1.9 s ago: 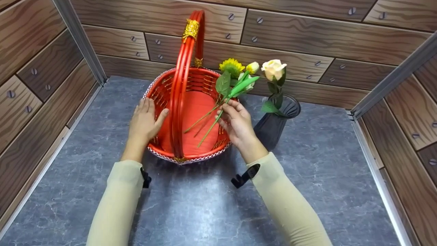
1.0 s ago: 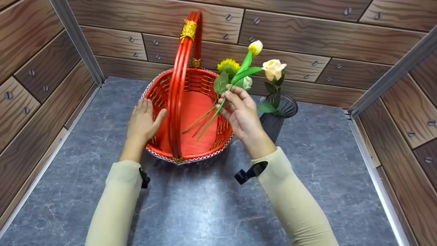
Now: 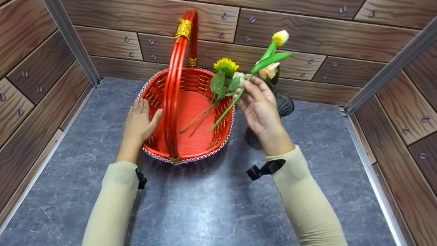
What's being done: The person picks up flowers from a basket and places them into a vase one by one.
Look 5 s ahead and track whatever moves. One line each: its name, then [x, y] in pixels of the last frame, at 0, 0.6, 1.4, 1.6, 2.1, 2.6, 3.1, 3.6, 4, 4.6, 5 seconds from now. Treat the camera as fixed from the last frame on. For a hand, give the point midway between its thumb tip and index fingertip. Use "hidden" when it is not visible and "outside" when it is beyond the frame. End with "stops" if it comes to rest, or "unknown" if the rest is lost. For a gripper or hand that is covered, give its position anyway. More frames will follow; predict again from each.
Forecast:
pale yellow tulip: [257, 68] [294, 74] [340, 65] [344, 63] [325, 67] [305, 72] [293, 81] [281, 88] stops
right hand: [250, 85] [282, 90] [321, 80] [324, 79] [309, 86] [291, 93] [285, 101] [295, 97] [296, 96] [241, 113] [224, 114]

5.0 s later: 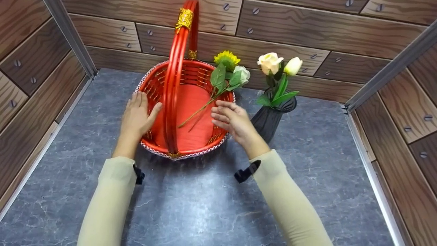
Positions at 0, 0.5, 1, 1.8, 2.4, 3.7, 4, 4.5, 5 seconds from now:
right hand: [224, 109] [218, 107] [220, 107] [222, 107] [222, 106] [214, 104] [215, 103] [219, 102] [230, 101]

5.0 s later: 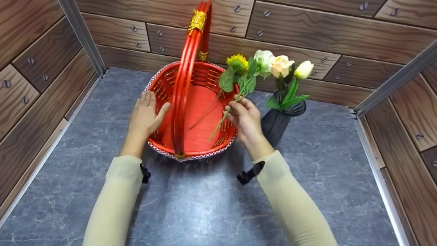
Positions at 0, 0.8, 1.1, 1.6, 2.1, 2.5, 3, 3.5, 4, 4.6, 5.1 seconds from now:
white rose: [245, 85] [247, 82] [261, 79] [297, 79] [328, 81] [344, 79] [355, 73] [358, 69] [363, 66] [360, 64] [328, 69]
right hand: [239, 103] [247, 105] [258, 104] [289, 104] [315, 102] [329, 98] [339, 89] [339, 85] [345, 82] [334, 82] [313, 91]

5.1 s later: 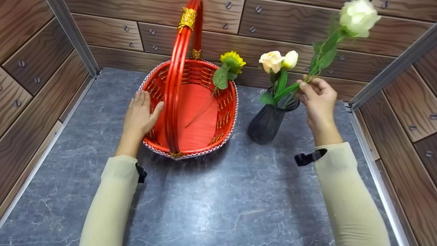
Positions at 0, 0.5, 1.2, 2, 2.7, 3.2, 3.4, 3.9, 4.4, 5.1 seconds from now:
white rose: [320, 63] [314, 65] [297, 79] stops
right hand: [306, 86] [306, 87] [312, 95] [283, 102] [251, 105] [233, 108] [228, 106] [220, 106] [216, 103] [219, 100]

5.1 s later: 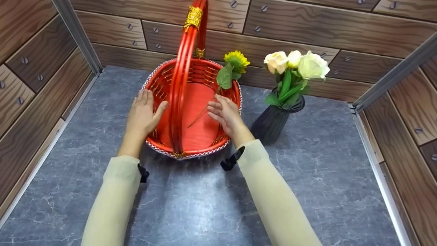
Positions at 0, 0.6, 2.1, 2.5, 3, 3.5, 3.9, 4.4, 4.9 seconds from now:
yellow sunflower: [225, 78] [225, 78] [221, 79] [221, 80] [231, 77] [260, 61] [312, 57] [352, 63] [372, 71]
right hand: [223, 100] [226, 101] [221, 98] [221, 100] [232, 101] [254, 94] [295, 89] [329, 88] [343, 87]

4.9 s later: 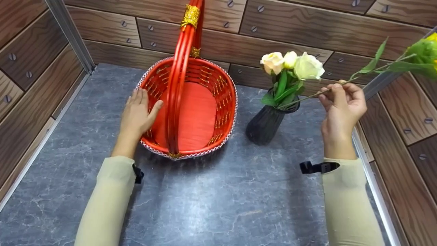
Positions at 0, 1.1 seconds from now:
yellow sunflower: [365, 72] [331, 77]
right hand: [337, 88] [314, 96]

